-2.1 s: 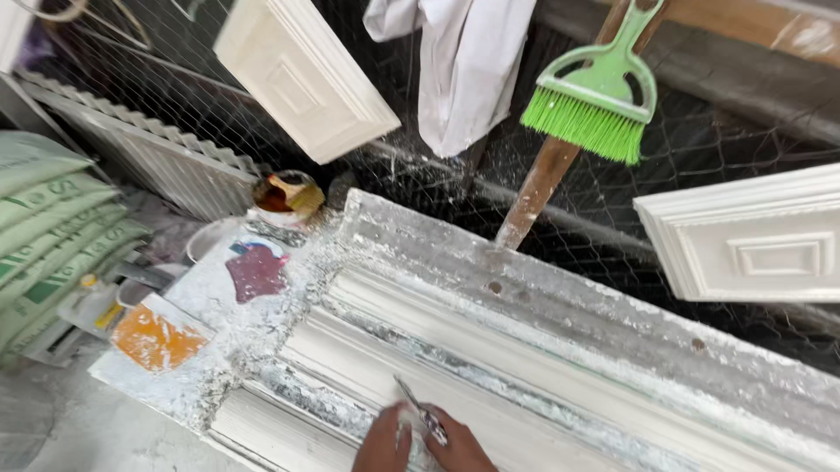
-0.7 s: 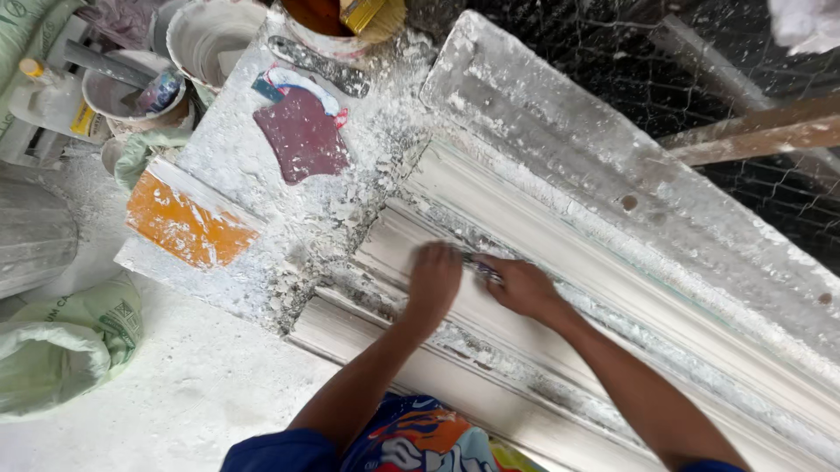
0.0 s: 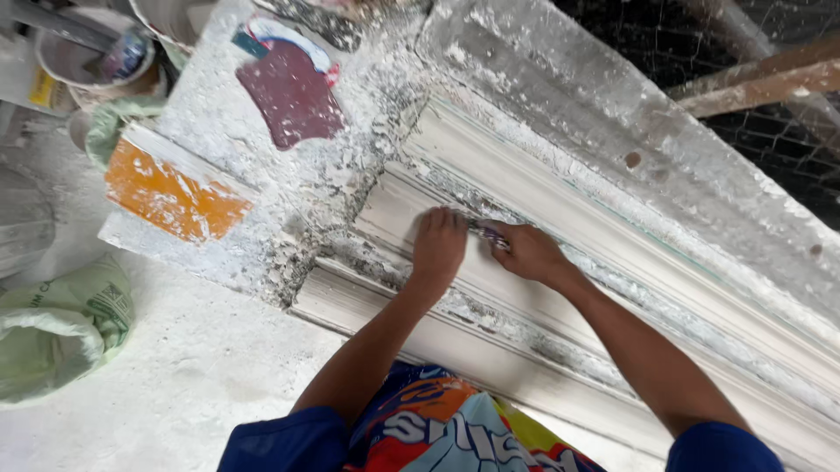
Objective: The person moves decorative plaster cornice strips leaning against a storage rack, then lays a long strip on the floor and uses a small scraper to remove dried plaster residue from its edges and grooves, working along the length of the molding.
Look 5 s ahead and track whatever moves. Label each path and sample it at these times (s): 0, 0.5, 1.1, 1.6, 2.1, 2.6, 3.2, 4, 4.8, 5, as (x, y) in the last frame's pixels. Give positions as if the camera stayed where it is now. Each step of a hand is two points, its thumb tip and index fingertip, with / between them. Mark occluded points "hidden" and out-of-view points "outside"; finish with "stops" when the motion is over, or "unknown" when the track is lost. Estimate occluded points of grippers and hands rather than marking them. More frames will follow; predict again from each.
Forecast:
small metal scraper with purple handle: (480, 229) (421, 228) (399, 188) (610, 307) (749, 383) (822, 425) outside outside outside outside
left hand: (450, 223)/(446, 214) (441, 248)/(442, 235) (372, 174)/(404, 179) (603, 295)/(609, 294) (750, 375)/(740, 369) (821, 420)/(810, 413) (837, 425)/(829, 424) outside outside outside
right hand: (488, 247)/(474, 219) (439, 276)/(443, 231) (589, 353)/(612, 352) (566, 343)/(595, 344) (681, 423)/(699, 417) (755, 455)/(771, 451) outside outside outside outside

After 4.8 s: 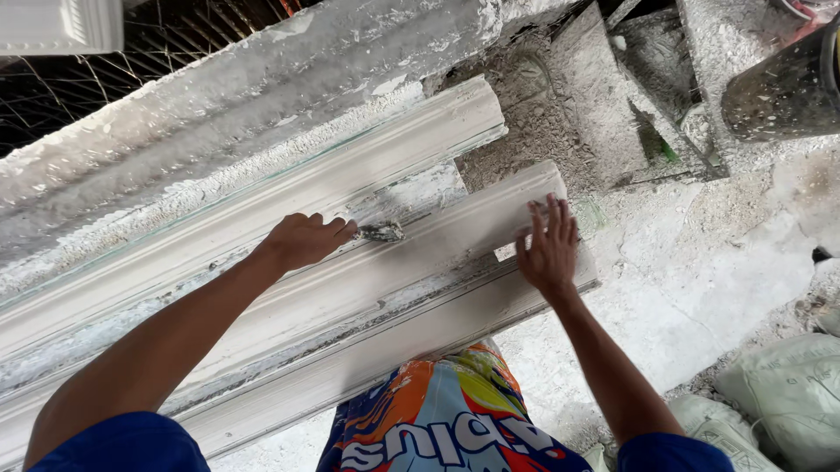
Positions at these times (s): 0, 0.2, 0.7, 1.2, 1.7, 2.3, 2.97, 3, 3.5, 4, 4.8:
small metal scraper with purple handle: (369, 232) (456, 200) (503, 174) (492, 179) (527, 164) (459, 221) (189, 455) (179, 466) outside outside outside
left hand: (355, 235)/(371, 217) (410, 212)/(422, 200) (470, 179)/(468, 176) (483, 168)/(480, 167) (495, 168)/(494, 166) (463, 233)/(459, 215) (215, 462)/(182, 463) (205, 471)/(173, 471) outside outside outside
right hand: (519, 230)/(530, 202) (518, 232)/(530, 201) (517, 234)/(527, 202) (513, 233)/(523, 203) (514, 231)/(525, 200) (523, 222)/(532, 194) (241, 364)/(232, 359) (223, 376)/(216, 371) (50, 442)/(66, 436) outside outside

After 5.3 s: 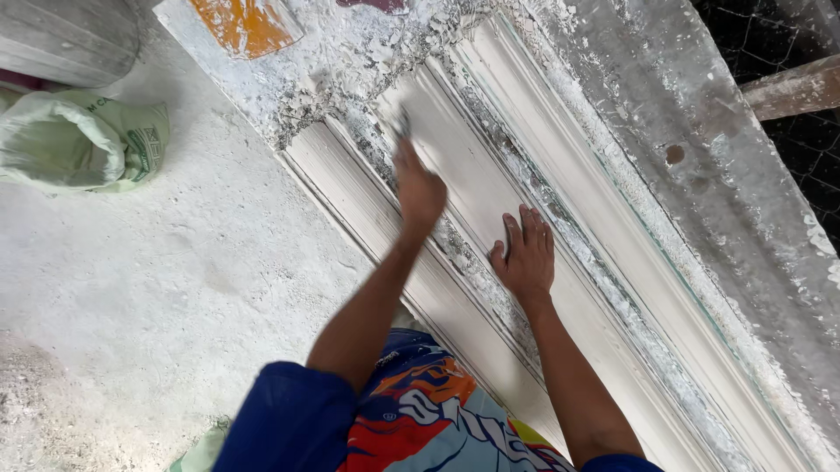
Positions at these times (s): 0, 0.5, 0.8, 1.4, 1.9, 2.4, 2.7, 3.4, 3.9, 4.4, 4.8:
small metal scraper with purple handle: (404, 131) (406, 134) (372, 77) (428, 215) (409, 170) (463, 226) (555, 345) outside outside outside outside
left hand: (432, 189)/(409, 151) (415, 152)/(392, 105) (384, 114)/(364, 93) (393, 208)/(416, 206) (377, 153)/(392, 162) (430, 215)/(446, 220) (531, 337)/(535, 336) outside outside outside outside
right hand: (501, 242)/(507, 215) (494, 236)/(502, 208) (499, 236)/(511, 208) (496, 308)/(528, 303) (507, 338)/(536, 343) (497, 332)/(525, 338) (526, 372)/(555, 379) outside outside outside outside

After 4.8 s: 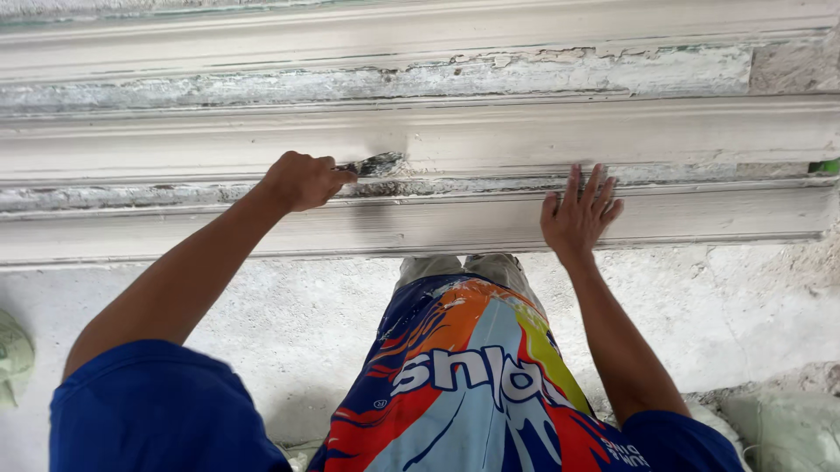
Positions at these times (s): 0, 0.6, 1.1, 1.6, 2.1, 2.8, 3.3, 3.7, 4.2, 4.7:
small metal scraper with purple handle: (367, 167) (395, 169) (457, 170) (640, 171) (655, 177) (764, 168) (768, 172) (713, 145) (630, 174) (616, 173)
left hand: (335, 186)/(351, 177) (373, 191)/(388, 183) (428, 190)/(443, 187) (612, 192)/(604, 194) (626, 199)/(627, 195) (724, 197)/(725, 193) (761, 199)/(758, 198) (680, 172)/(710, 152) (613, 198)/(617, 172) (605, 199)/(596, 172)
right hand: (552, 191)/(577, 161) (560, 187)/(588, 161) (585, 185)/(612, 164) (702, 191)/(745, 173) (787, 166)/(815, 149) (801, 175)/(830, 147) (808, 173)/(821, 150) (836, 209)/outside (781, 175)/(774, 181) (828, 128)/(839, 122)

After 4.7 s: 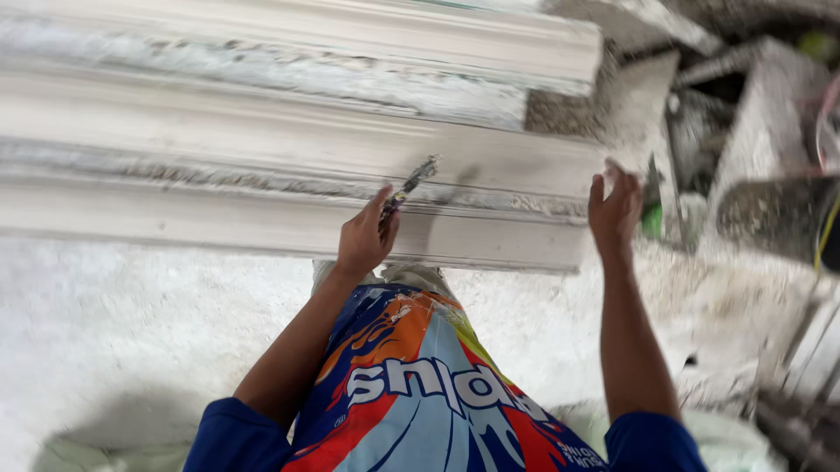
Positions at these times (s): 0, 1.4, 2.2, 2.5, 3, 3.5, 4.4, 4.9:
small metal scraper with purple handle: (407, 189) outside outside outside outside outside outside outside
left hand: (397, 213)/(387, 185) outside outside outside outside outside outside outside
right hand: (593, 175)/(602, 170) outside outside outside outside outside outside outside

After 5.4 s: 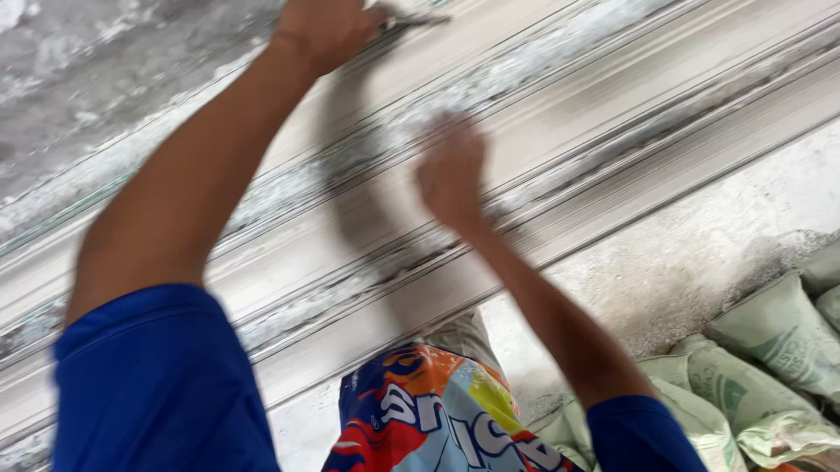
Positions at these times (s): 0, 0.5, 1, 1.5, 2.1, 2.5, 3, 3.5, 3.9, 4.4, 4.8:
small metal scraper with purple handle: (404, 22) outside outside outside outside outside (566, 230) (462, 312) (288, 345) (3, 319) (1, 295)
left hand: (386, 18)/(388, 8) outside outside outside outside outside (605, 238)/(572, 242) (496, 315)/(480, 311) (327, 343)/(303, 342) (40, 306)/(4, 328) (32, 262)/(5, 304)
right hand: (418, 161)/(433, 115) (570, 73)/(585, 31) outside outside outside outside (681, 26)/outside (491, 143)/(471, 127) (332, 168)/(304, 153) (192, 183)/(169, 141) (203, 184)/(187, 140)

